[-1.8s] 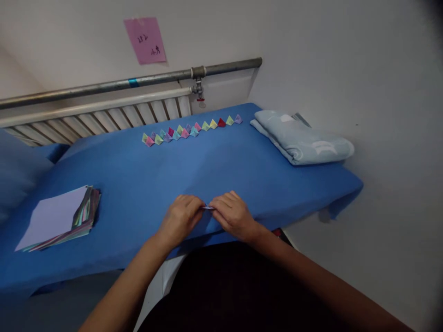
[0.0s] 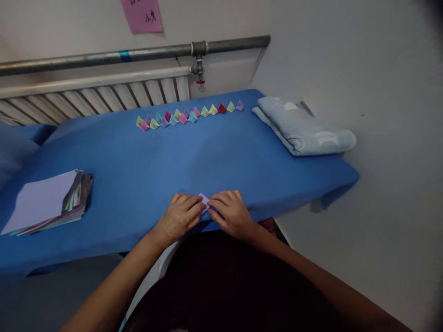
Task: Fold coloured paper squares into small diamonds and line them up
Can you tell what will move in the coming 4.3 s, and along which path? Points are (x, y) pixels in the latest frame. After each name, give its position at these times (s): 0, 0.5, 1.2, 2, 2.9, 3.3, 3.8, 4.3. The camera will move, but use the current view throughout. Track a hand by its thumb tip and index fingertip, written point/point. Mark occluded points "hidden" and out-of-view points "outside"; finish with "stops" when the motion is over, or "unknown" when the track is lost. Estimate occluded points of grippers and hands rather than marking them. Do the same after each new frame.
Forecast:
left hand: (201, 212)/(206, 205) (200, 208)/(205, 206) (201, 206)/(205, 199) (198, 197)/(199, 191) (191, 199)/(197, 194) (203, 214)/(204, 203) (205, 216)/(205, 203) (195, 218)/(193, 203)
right hand: (210, 209)/(207, 205) (209, 208)/(207, 204) (210, 201)/(209, 205) (208, 197)/(210, 201) (207, 197)/(208, 200) (209, 196)/(212, 200) (209, 217)/(202, 202) (210, 216)/(203, 203)

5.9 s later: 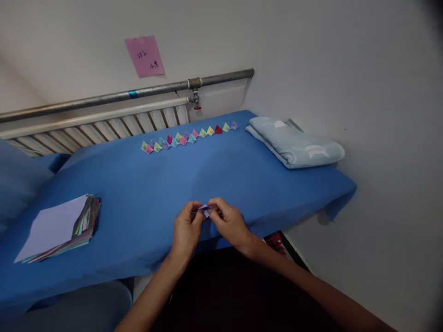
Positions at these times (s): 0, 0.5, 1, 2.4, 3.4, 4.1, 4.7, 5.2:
small folded lavender paper: (205, 210) (201, 209) (205, 216) (203, 223) stops
left hand: (203, 209)/(203, 207) (206, 214)/(198, 204) (210, 222)/(203, 208) (204, 218)/(200, 229) (197, 229)/(202, 226) (197, 223)/(198, 225) (196, 220)/(195, 225) (196, 220)/(191, 225)
right hand: (210, 209)/(205, 208) (213, 213)/(204, 209) (207, 215)/(207, 218) (206, 229)/(200, 224) (207, 229)/(203, 227) (205, 222)/(206, 224) (205, 218)/(208, 222) (203, 219)/(207, 220)

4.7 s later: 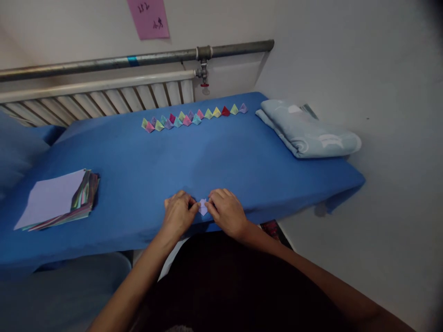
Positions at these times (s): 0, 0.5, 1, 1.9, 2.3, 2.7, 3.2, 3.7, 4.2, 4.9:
small folded lavender paper: (204, 207) (203, 207) (203, 207) (202, 206) (203, 209) (203, 208) (207, 191) (207, 195) (208, 204) (208, 204)
left hand: (197, 202)/(195, 207) (197, 202)/(192, 207) (197, 203)/(189, 206) (193, 205)/(189, 205) (202, 203)/(206, 198) (201, 207)/(203, 202) (206, 192)/(200, 191) (206, 197)/(207, 196) (204, 210)/(209, 206) (204, 210)/(207, 207)
right hand: (206, 201)/(209, 205) (204, 202)/(209, 203) (208, 202)/(209, 203) (204, 203)/(207, 203) (207, 202)/(209, 198) (216, 201)/(215, 196) (211, 197)/(210, 195) (212, 196)/(210, 200) (213, 210)/(207, 206) (213, 208)/(210, 208)

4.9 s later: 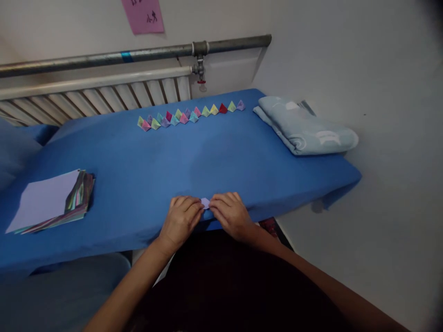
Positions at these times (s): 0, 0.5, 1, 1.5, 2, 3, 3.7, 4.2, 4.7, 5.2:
left hand: (202, 209)/(205, 206) (201, 202)/(201, 207) (201, 201)/(202, 204) (200, 200)/(201, 205) (200, 199)/(199, 205) (200, 204)/(193, 205) stops

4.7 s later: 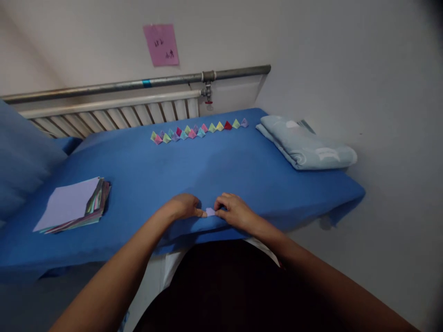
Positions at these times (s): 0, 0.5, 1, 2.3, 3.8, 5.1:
small folded lavender paper: (210, 212) (210, 211) (209, 211) (208, 205) (196, 155) (200, 163)
left hand: (206, 213)/(195, 213) (206, 213)/(196, 213) (206, 213)/(194, 213) (204, 202)/(205, 205) (195, 154)/(193, 154) (198, 162)/(200, 157)
right hand: (217, 209)/(215, 211) (219, 209)/(215, 211) (217, 209)/(213, 209) (211, 201)/(210, 206) (205, 155)/(204, 157) (204, 160)/(201, 161)

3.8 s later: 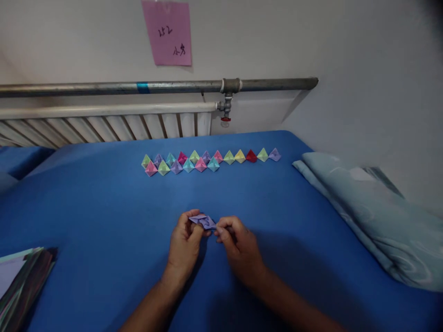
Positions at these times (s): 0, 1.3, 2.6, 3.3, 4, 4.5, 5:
small folded lavender paper: (204, 221) (210, 237) (215, 236) (212, 241) (210, 246) stops
left hand: (204, 220)/(200, 212) (207, 234)/(211, 223) (207, 234)/(214, 226) (206, 233)/(212, 232) (208, 233)/(213, 234) stops
right hand: (221, 227)/(218, 230) (217, 232)/(212, 233) (216, 239)/(207, 219) (218, 233)/(215, 238) (214, 238)/(212, 245) (215, 236)/(211, 239) (216, 234)/(212, 239)

